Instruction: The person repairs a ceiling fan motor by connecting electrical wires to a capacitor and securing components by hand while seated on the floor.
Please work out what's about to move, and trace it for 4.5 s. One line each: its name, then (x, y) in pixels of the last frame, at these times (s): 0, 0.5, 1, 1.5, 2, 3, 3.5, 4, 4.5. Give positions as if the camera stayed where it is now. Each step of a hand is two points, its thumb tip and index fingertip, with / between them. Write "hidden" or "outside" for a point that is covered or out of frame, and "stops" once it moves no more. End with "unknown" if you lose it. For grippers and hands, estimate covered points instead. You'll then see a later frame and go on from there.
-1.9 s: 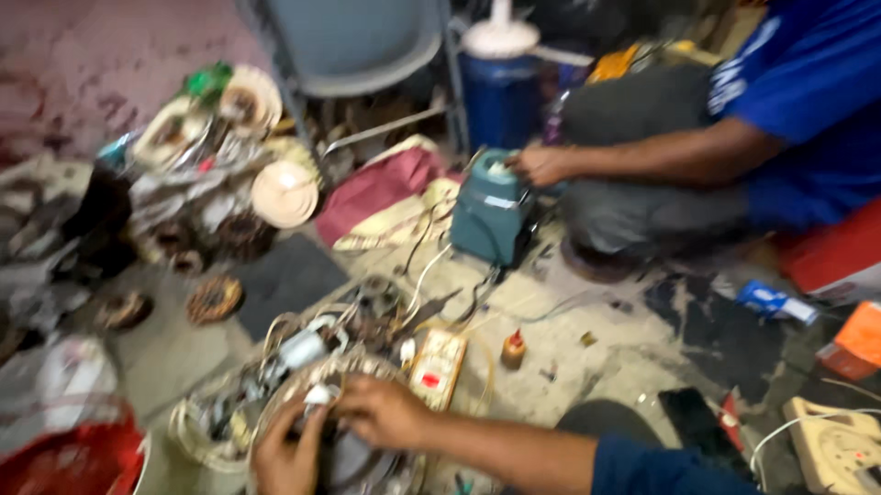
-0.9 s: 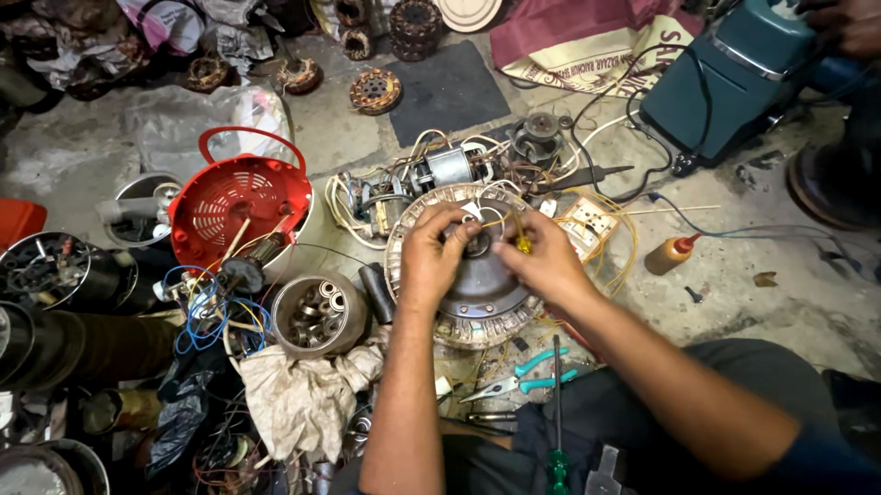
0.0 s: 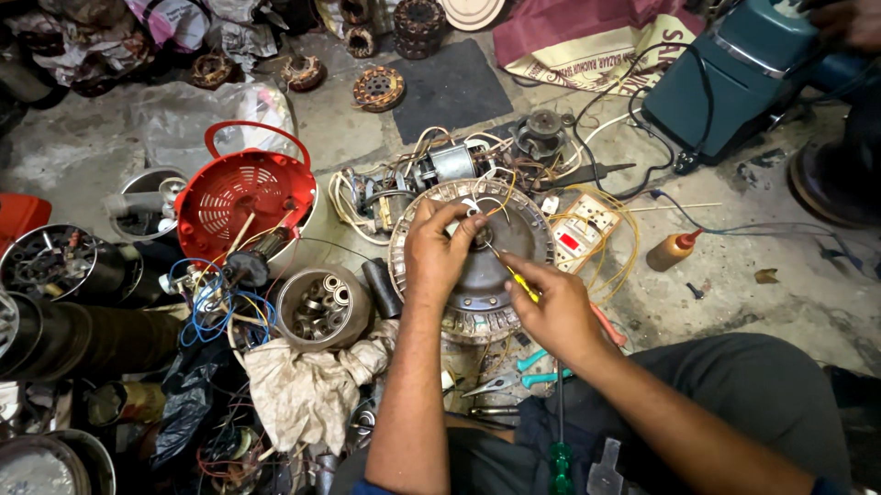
small yellow screwdriver: (519, 281) (506, 261) (515, 265) (508, 256) (549, 207) (539, 232) stops
right hand: (508, 279)/(508, 258) (514, 262)/(506, 259) (527, 259)/(518, 260) (512, 266)/(513, 258) (528, 219)/(530, 207) (508, 226)/(509, 227) stops

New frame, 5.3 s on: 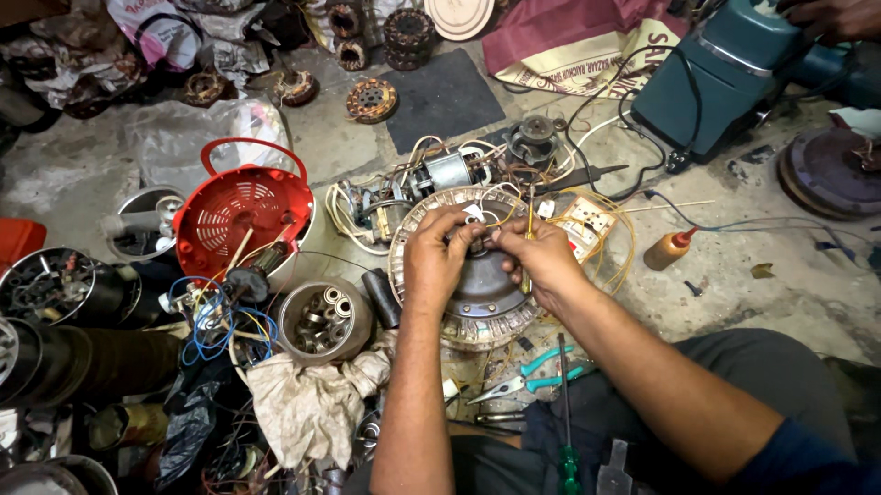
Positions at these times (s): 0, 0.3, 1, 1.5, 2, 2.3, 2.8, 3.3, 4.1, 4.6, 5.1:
small yellow screwdriver: (529, 237) (526, 236) (524, 243) (524, 245) (522, 254) (528, 247) (529, 255) (528, 258) (527, 260) (529, 256) (528, 249)
white capacitor with wires: (471, 213) (462, 222) (467, 227) (467, 227) (458, 232) (465, 229) stops
left hand: (473, 228)/(467, 217) (470, 229)/(445, 205) (488, 267)/(489, 277) (491, 274)/(486, 278) (440, 242)/(439, 215) (462, 247)/(454, 220) stops
right hand: (499, 235)/(500, 234) (499, 236)/(496, 241) (500, 254)/(498, 255) (498, 254)/(498, 251) (490, 260)/(492, 249) (495, 251)/(501, 246) (494, 252)/(500, 250) (495, 252)/(506, 248) (495, 254)/(501, 252) (498, 253)/(503, 251) (494, 247)/(500, 247)

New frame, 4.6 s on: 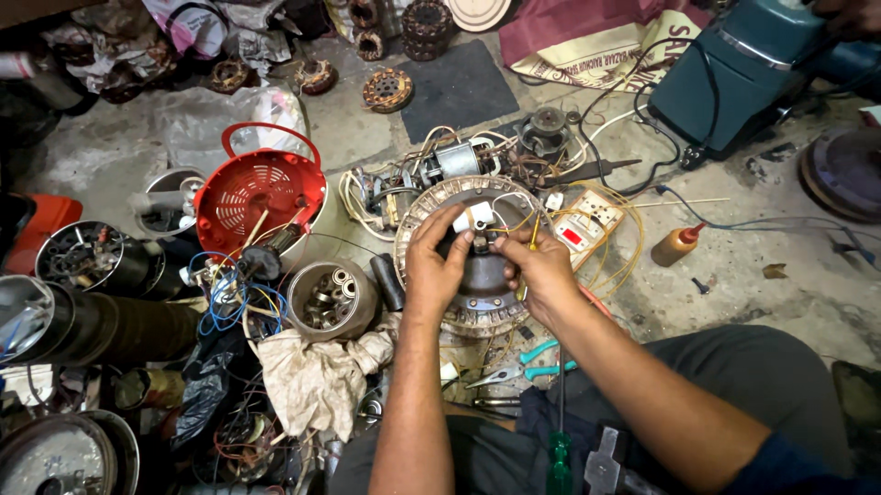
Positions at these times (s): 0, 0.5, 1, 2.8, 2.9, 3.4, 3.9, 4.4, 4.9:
round metal ceiling fan motor: (476, 261) (479, 255) (478, 259) (500, 220) (495, 223) (475, 255) (477, 243) (477, 250) (486, 255)
white capacitor with wires: (474, 217) (473, 211) (472, 216) (489, 219) (484, 221) (464, 214) (462, 199) (467, 196) (478, 200)
left hand: (470, 234)/(461, 206) (470, 230)/(460, 201) (469, 230)/(461, 208) (508, 235)/(486, 186) (509, 233)/(485, 184) (482, 247)/(456, 201) (484, 219)/(470, 202) (470, 205)/(463, 200) (479, 210)/(472, 200)
right hand: (502, 240)/(507, 238) (498, 234)/(504, 234) (498, 235)/(508, 232) (508, 238)/(509, 239) (507, 241)/(507, 239) (537, 258)/(516, 243) (541, 258)/(528, 246) (540, 273)/(529, 259) (531, 269)/(523, 249)

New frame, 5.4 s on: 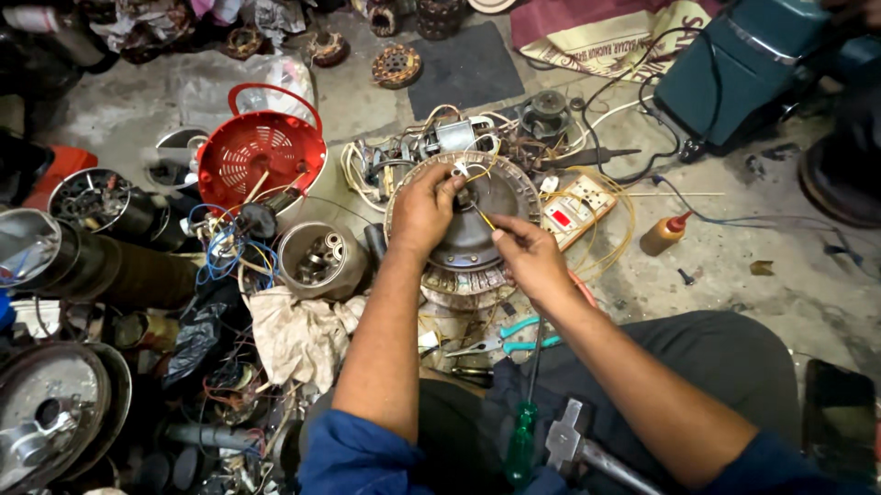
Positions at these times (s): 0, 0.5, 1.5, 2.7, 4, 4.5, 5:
small yellow screwdriver: (489, 224) (492, 228) (487, 219) (490, 217) (490, 218) (539, 182) (517, 178)
left hand: (458, 179)/(452, 169) (461, 180)/(454, 170) (461, 178)/(453, 168) (464, 177)/(454, 168) (463, 177)/(456, 167) (462, 180)/(460, 168) (472, 205)/(463, 162)
right hand: (494, 237)/(488, 221) (490, 238)/(489, 219) (495, 233)/(488, 221) (498, 224)/(496, 222) (496, 223)/(492, 222) (516, 188)/(520, 183) (492, 185)/(497, 185)

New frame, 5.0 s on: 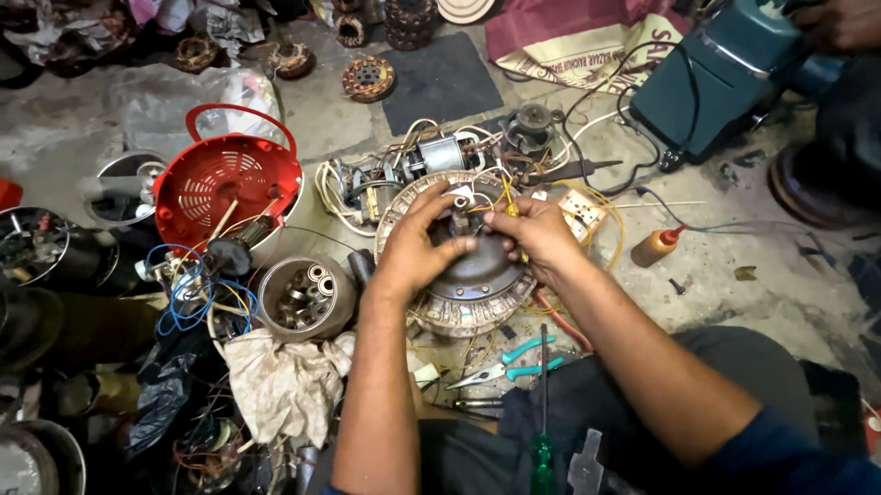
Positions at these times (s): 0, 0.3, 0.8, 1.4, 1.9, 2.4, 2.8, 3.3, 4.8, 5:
left hand: (469, 241)/(457, 196) (468, 245)/(460, 193) (466, 241)/(461, 195) (467, 241)/(460, 196) (469, 241)/(459, 197) (471, 240)/(459, 196) (472, 240)/(461, 196) (472, 248)/(455, 190) (423, 239)/(416, 218) (438, 211)/(439, 180)

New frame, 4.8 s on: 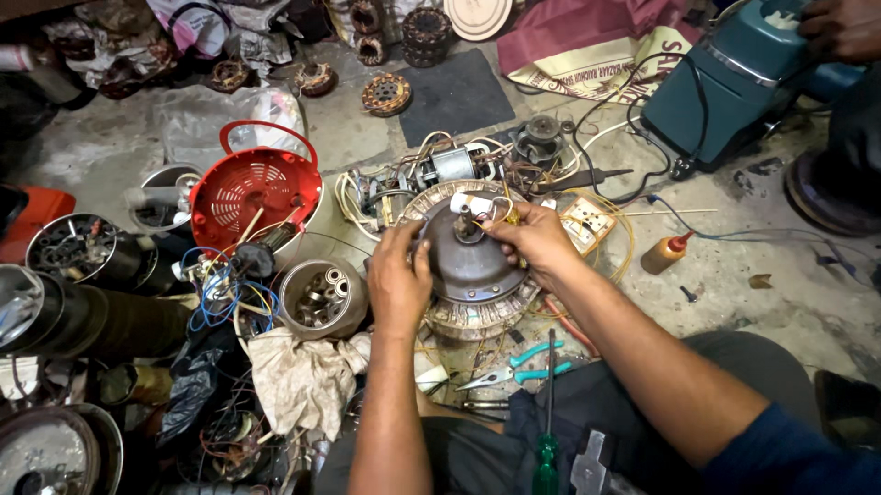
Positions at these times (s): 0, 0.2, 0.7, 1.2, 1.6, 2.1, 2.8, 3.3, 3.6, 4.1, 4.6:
small yellow screwdriver: (513, 219) (511, 217) (513, 217) (512, 220) (510, 220) (510, 219) (500, 218) (494, 215) (493, 213) (495, 210) (513, 253)
white capacitor with wires: (471, 205) (463, 206) (459, 207) (458, 205) (456, 205) (456, 206) (453, 207) (456, 206) (454, 205) (465, 186) hidden
left hand: (424, 243)/(418, 223) (438, 216)/(439, 187) (448, 223)/(447, 192) (450, 220)/(446, 191) (450, 219)/(444, 192) (451, 219)/(444, 194) (451, 224)/(442, 192) (459, 236)/(449, 189) (457, 233)/(445, 191) (456, 236)/(480, 187) (484, 246)/(487, 197)
right hand: (486, 226)/(487, 221) (483, 226)/(485, 216) (483, 225)/(487, 220) (482, 225)/(488, 224) (481, 224)/(483, 226) (482, 223)/(488, 224) (476, 222)/(476, 222) (473, 224)/(477, 230) (474, 222)/(475, 232) (477, 220)/(479, 229) (516, 261)/(511, 241)

